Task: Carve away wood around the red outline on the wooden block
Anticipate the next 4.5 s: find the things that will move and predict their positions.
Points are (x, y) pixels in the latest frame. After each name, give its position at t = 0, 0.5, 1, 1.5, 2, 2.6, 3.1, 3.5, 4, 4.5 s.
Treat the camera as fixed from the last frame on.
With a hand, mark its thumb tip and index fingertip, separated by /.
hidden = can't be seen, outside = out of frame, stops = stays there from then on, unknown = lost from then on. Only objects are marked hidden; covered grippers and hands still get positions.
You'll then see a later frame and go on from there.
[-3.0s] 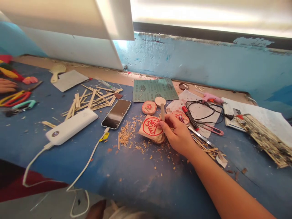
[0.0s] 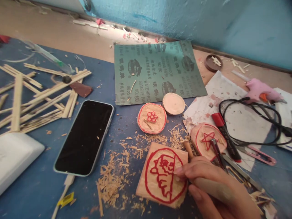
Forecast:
square wooden block with red cat outline: (163, 175) (167, 187) (171, 198) (167, 188) (166, 172) (167, 175) (169, 179) stops
wooden-handled carving knife: (210, 187) (193, 173) (197, 174) (192, 175) outside outside outside outside outside (229, 211)
right hand: (190, 180)/(184, 177) (189, 190)/(184, 185) (190, 193)/(186, 187) (188, 194)/(183, 190) outside outside outside unknown

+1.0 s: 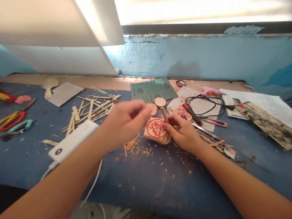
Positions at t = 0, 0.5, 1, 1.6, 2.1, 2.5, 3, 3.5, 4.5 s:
square wooden block with red cat outline: (157, 130) (157, 131) (158, 132) (159, 133) (160, 134) (160, 135) (161, 135) stops
wooden-handled carving knife: (165, 116) (164, 118) (171, 116) (180, 125) (182, 126) (177, 122) (178, 128) (176, 122) (178, 124)
left hand: (152, 100)/(145, 114) (162, 112)/(158, 116) (166, 116)/(158, 121) (167, 116)/(158, 123) (169, 119)/(158, 125) (168, 118)/(158, 125) (169, 119)/(160, 124) (166, 116)/(160, 124) (166, 116)/(161, 123)
right hand: (164, 125)/(163, 124) (164, 127)/(162, 125) (165, 127)/(165, 125) (168, 124)/(170, 130) (170, 125)/(173, 129) (169, 124)/(177, 112) (169, 126)/(176, 132) (170, 119)/(178, 116) (172, 119)/(180, 122)

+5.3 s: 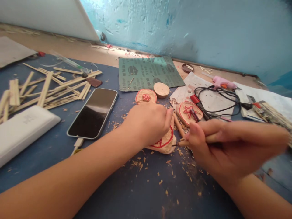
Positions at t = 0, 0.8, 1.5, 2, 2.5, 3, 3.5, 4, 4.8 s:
square wooden block with red cat outline: (163, 141) (164, 140) (164, 142) (162, 124) (158, 108) (163, 112) (179, 97) (172, 97) (154, 92)
wooden-handled carving knife: (206, 139) (206, 137) (185, 129) (195, 116) (193, 110) (189, 128) (209, 122) (193, 140) (176, 143)
left hand: (170, 111)/(160, 121) (170, 111)/(159, 120) (171, 111)/(161, 122) (169, 93)/(158, 113) (169, 70)/(155, 98) (179, 75)/(166, 99) (175, 82)/(178, 76) (186, 81)/(185, 85) (135, 47)/(172, 63)
right hand: (186, 128)/(210, 146) (188, 127)/(211, 145) (178, 119)/(188, 119) (199, 104)/(208, 105) (199, 107)/(209, 111) (187, 114)/(177, 111) (202, 100)/(192, 109) (183, 117)/(172, 133) (165, 147)/(163, 151)

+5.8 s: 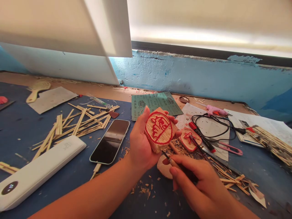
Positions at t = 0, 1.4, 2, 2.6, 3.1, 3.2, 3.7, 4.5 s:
left hand: (147, 106)/(167, 113) (147, 105)/(167, 110) (152, 106)/(167, 113) (153, 111)/(166, 114) (152, 112)/(165, 117) (152, 112)/(165, 117) (153, 111)/(163, 118) (155, 113)/(165, 120)
right hand: (170, 169)/(172, 185) (171, 169)/(174, 188) (171, 170)/(171, 184) (169, 172)/(169, 188) (169, 174)/(172, 193) (168, 172)/(173, 197) (169, 172)/(174, 197) (167, 174)/(171, 193)

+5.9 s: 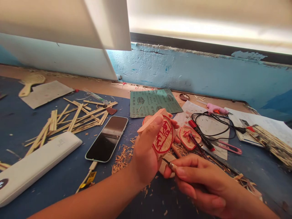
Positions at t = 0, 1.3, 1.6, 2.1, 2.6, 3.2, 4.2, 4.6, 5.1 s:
square wooden block with red cat outline: (162, 134) (157, 124) (158, 126) (159, 128) (159, 128) (158, 129) (158, 131) stops
wooden-handled carving knife: (178, 171) (185, 157) (182, 160) (179, 166) (178, 167) (177, 171) (176, 174) (177, 172) (173, 165)
left hand: (162, 116)/(169, 119) (147, 99)/(165, 109) (147, 102)/(166, 109) (148, 103)/(168, 109) (148, 103)/(169, 109) (150, 106)/(168, 111) (149, 110)/(166, 113) (152, 113)/(165, 116) (158, 113)/(168, 117)
right hand: (172, 170)/(162, 178) (174, 160)/(172, 168) (175, 162)/(167, 151) (175, 164)/(175, 182) (174, 165)/(175, 187) (169, 167)/(175, 196) (170, 164)/(161, 183) (169, 166)/(167, 188) (176, 169)/(166, 158)

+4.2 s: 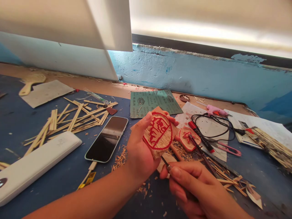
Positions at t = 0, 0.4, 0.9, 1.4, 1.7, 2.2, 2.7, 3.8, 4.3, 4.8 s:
square wooden block with red cat outline: (158, 131) (159, 133) (160, 133) (165, 134) (164, 133) (164, 132) (164, 132) (171, 141) stops
wooden-handled carving knife: (176, 175) (176, 173) (173, 166) (177, 169) (181, 167) (181, 166) (177, 161) (187, 165) stops
left hand: (150, 111)/(167, 114) (153, 114)/(166, 117) (159, 114)/(168, 118) (170, 117)/(180, 126) (162, 110)/(176, 118) (161, 110)/(173, 113) (174, 117)/(175, 121) (172, 120)/(180, 130) (166, 117)/(181, 127) (165, 119)/(182, 130)
right hand: (170, 165)/(161, 184) (169, 167)/(166, 189) (176, 170)/(166, 159) (170, 164)/(174, 189) (175, 169)/(168, 170) (175, 166)/(174, 181) (179, 165)/(169, 158) (180, 165)/(175, 160) (181, 164)/(176, 160) (181, 165)/(174, 158)

